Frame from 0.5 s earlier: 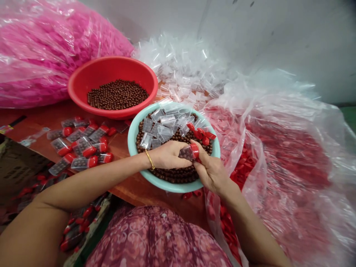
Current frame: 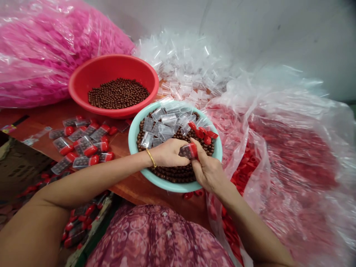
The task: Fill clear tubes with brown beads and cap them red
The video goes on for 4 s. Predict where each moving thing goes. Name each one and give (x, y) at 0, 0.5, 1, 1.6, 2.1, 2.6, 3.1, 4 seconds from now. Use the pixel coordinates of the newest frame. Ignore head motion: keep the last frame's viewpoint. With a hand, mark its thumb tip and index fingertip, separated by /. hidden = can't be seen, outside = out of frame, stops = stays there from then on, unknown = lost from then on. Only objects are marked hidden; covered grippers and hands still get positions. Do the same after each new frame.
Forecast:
clear tube filled with brown beads: (186, 151) (195, 161) (190, 170) hidden hidden hidden hidden hidden
red cap: (194, 151) (204, 162) (199, 170) hidden hidden hidden hidden hidden
clear plastic tube: (157, 142) (157, 142) (157, 142) (157, 142) (157, 142) (163, 148) (170, 146) (186, 143)
red cap: hidden hidden hidden (193, 124) (191, 142) (202, 136) (207, 136) (219, 140)
left hand: (188, 161)/(186, 158) (193, 171)/(189, 168) (189, 175)/(186, 172) (83, 170)/(81, 170) (158, 144)/(158, 146) (161, 146)/(163, 147) (170, 150)/(163, 149) (191, 150)/(190, 143)
right hand: (194, 159)/(189, 137) (225, 133)/(193, 119) (219, 138)/(186, 128) (194, 133)/(196, 130) (196, 148)/(196, 145) (202, 145)/(201, 136) (205, 144)/(205, 134) (211, 143)/(214, 144)

